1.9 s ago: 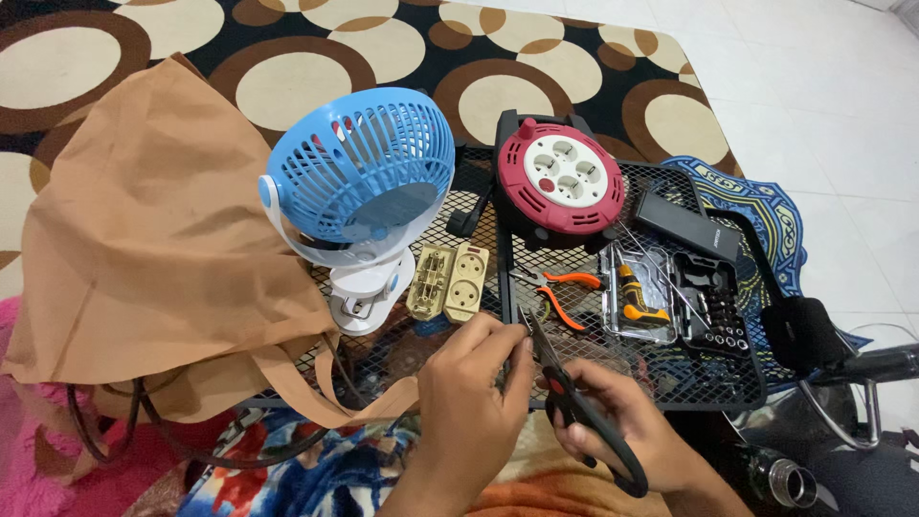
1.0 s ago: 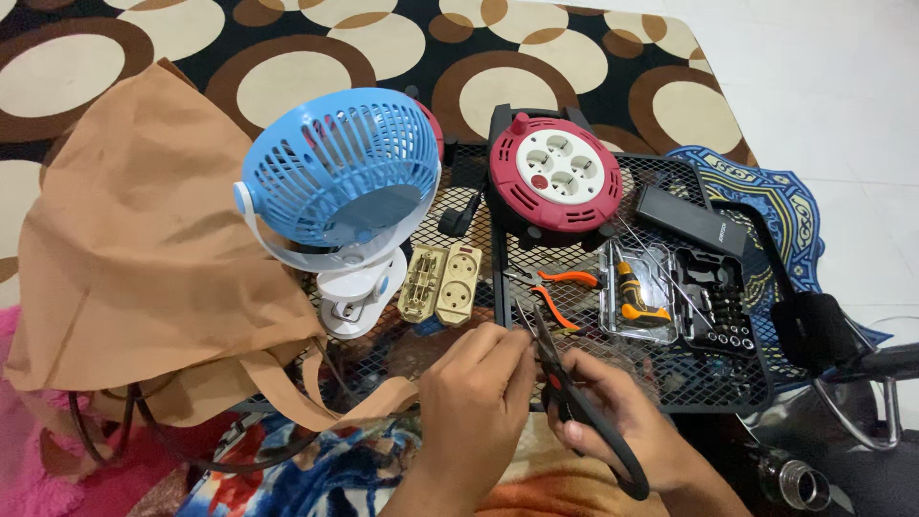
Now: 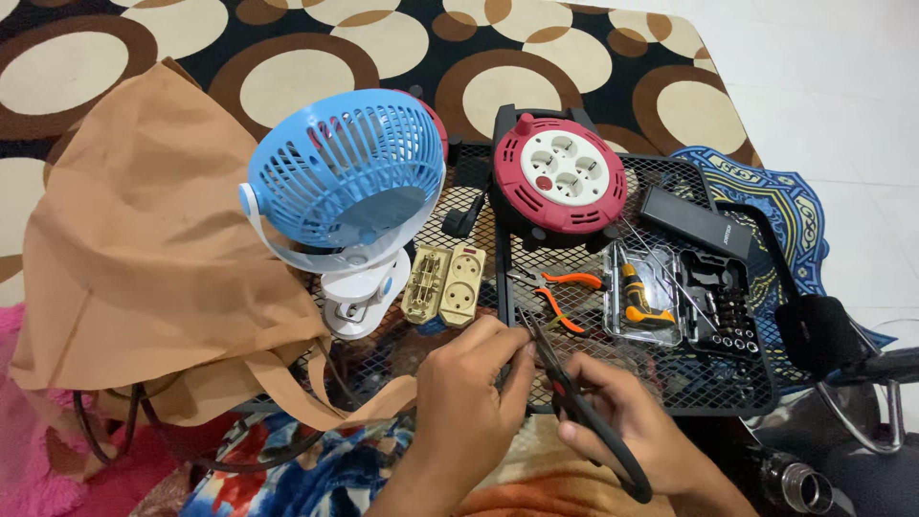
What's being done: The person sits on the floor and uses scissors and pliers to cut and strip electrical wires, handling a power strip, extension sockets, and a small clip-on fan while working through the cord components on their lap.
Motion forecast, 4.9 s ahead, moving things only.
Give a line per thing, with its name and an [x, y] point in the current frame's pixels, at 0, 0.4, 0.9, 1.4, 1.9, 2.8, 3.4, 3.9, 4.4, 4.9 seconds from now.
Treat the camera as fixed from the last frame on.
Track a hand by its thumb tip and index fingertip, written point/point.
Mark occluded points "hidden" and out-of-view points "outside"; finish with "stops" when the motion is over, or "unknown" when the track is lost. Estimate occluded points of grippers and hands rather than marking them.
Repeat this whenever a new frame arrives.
black-handled scissors: [569, 396] [566, 404] [563, 405] [572, 406] [590, 408] [581, 408] [567, 412] [566, 410] [577, 406] [591, 411]
left hand: [530, 352]/[529, 338] [528, 358]/[523, 354] [524, 357]/[521, 351] [528, 359]/[526, 353] [524, 347]/[519, 335] [532, 362]/[525, 352] [527, 362]/[523, 353] [525, 362]/[520, 355] [529, 358]/[523, 357] [529, 348]/[523, 339]
right hand: [558, 431]/[561, 405] [558, 433]/[564, 407] [556, 435]/[561, 405] [560, 435]/[565, 406] [577, 453]/[568, 418] [565, 448]/[573, 392] [563, 445]/[582, 396] [562, 440]/[575, 392] [561, 438]/[572, 391] [565, 447]/[592, 406]

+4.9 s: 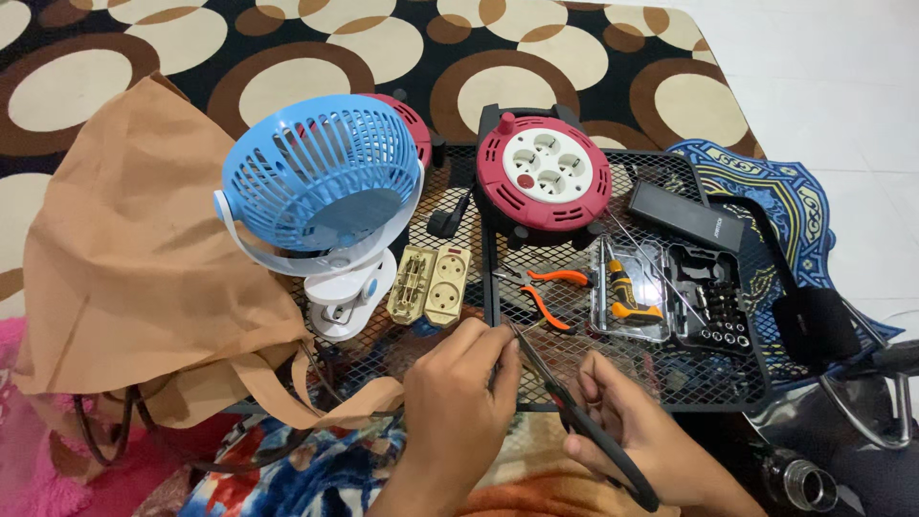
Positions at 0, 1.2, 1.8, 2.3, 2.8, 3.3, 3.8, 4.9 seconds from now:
black-handled scissors: [570, 408] [510, 340] [510, 340] [510, 340] [510, 340] [510, 340] [518, 341] [532, 408]
dark electrical cord with exposed wires: [511, 336] [481, 337] [505, 356] [528, 365] [539, 379] [528, 369] [520, 360] [516, 355]
left hand: [516, 347]/[510, 338] [477, 347]/[472, 336] [505, 364]/[500, 353] [520, 376]/[518, 362] [534, 386]/[531, 375] [519, 372]/[521, 382] [515, 368]/[516, 363] [512, 355]/[512, 358]
right hand: [558, 446]/[585, 404] [567, 440]/[570, 401] [561, 383]/[570, 353] [545, 367]/[546, 356] [546, 362]/[553, 376] [562, 347]/[561, 339] [555, 384]/[551, 330] [580, 457]/[563, 385]

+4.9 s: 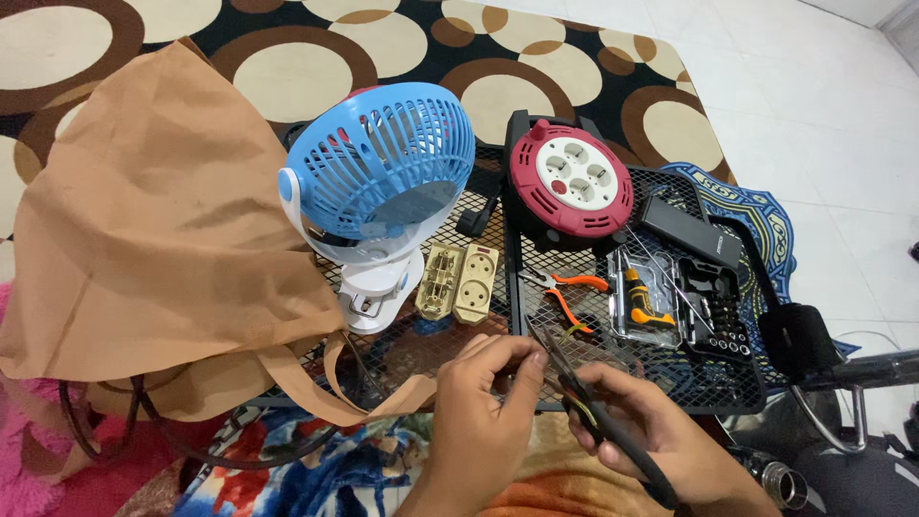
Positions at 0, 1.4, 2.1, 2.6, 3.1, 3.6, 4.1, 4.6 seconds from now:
black-handled scissors: [583, 405] [601, 410] [599, 411] [593, 410] [568, 369] [555, 352] [534, 331] [534, 331]
dark electrical cord with exposed wires: [541, 355] [545, 361] [538, 361] [538, 356] [506, 352] [512, 366] [540, 381] [543, 383]
left hand: [540, 354]/[536, 358] [547, 363]/[547, 377] [541, 363]/[540, 383] [541, 354]/[544, 374] [500, 348]/[508, 357] [508, 363]/[506, 381] [536, 382]/[543, 386] [542, 381]/[545, 388]
right hand: [592, 457]/[569, 387] [589, 455]/[564, 403] [581, 455]/[565, 410] [583, 454]/[567, 414] [571, 401]/[565, 350] [562, 373]/[576, 315] [545, 370]/[552, 369] [548, 376]/[552, 374]

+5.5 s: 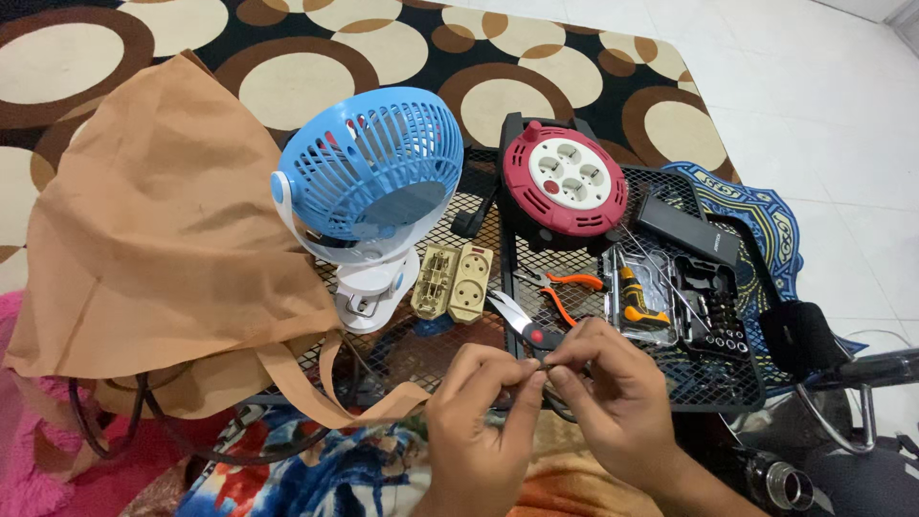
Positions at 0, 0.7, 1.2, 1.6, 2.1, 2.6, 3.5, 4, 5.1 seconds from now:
dark electrical cord with exposed wires: [543, 371] [541, 374] [549, 377] [543, 383] [537, 389] [532, 383] [547, 369] [553, 364] [550, 360]
left hand: [537, 377]/[530, 372] [543, 380]/[534, 374] [543, 386]/[536, 378] [541, 390]/[536, 367] [538, 393]/[535, 363] [536, 387]/[529, 365] [540, 389]/[536, 377] [556, 372]/[556, 361] [540, 382]/[538, 355]
right hand: [551, 374]/[550, 365] [547, 379]/[550, 377] [559, 377]/[563, 362] [547, 376]/[553, 371] [536, 386]/[542, 387] [534, 391]/[536, 389] [559, 382]/[559, 362] [563, 379]/[564, 357] [575, 364]/[575, 352]

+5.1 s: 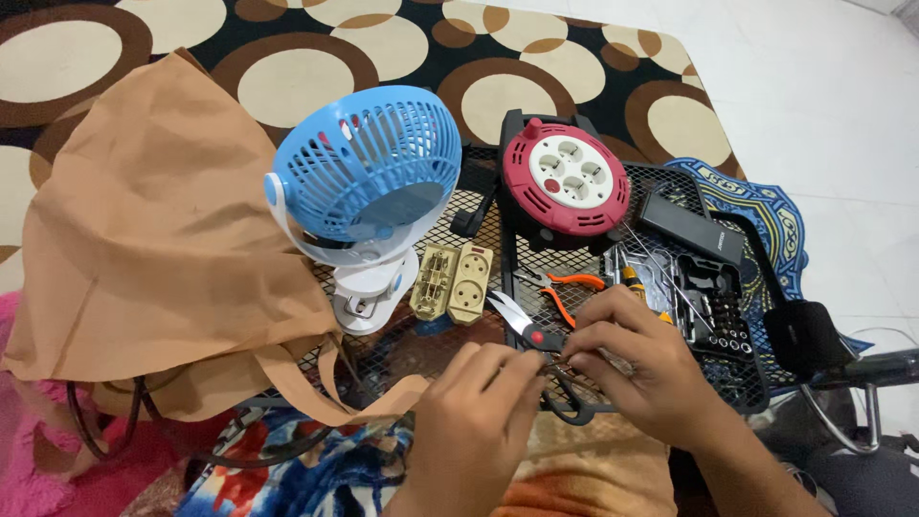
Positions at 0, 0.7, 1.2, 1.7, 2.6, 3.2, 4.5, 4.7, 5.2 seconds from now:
black-handled scissors: [541, 342] [549, 348] [552, 377] [562, 417] [569, 393] [567, 392] stops
dark electrical cord with exposed wires: [550, 360] [520, 350] [497, 322] [504, 322] [522, 328] stops
left hand: [540, 384]/[538, 356] [530, 355]/[524, 358] [504, 324]/[503, 332] [512, 326]/[512, 331] [530, 336]/[533, 337] stops
right hand: [575, 365]/[576, 353] [567, 365]/[582, 326] [573, 413]/[560, 345] [562, 463]/[545, 405] [558, 433]/[548, 382] [552, 426]/[545, 379] [557, 422]/[548, 388] [554, 419]/[547, 386] [557, 425]/[544, 381]

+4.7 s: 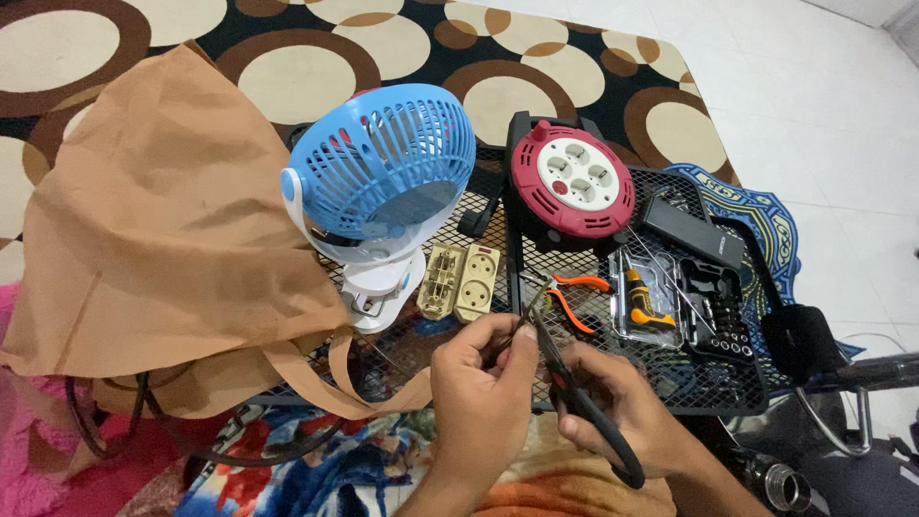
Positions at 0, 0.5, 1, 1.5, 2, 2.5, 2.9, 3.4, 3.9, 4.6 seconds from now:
left hand: [530, 330]/[537, 337] [532, 335]/[538, 339] [530, 328]/[531, 327] [528, 326]/[531, 330] [534, 329]/[535, 336] [534, 334]/[530, 336] [528, 331]/[527, 329] [523, 329]/[518, 320] [526, 330]/[523, 320] [516, 321]/[507, 314]
right hand: [557, 420]/[549, 387] [561, 425]/[546, 382] [588, 431]/[547, 384] [577, 431]/[537, 377] [570, 424]/[534, 363] [566, 429]/[535, 360] [563, 423]/[529, 364] [545, 419]/[537, 370] [552, 422]/[536, 366] [548, 436]/[542, 375]

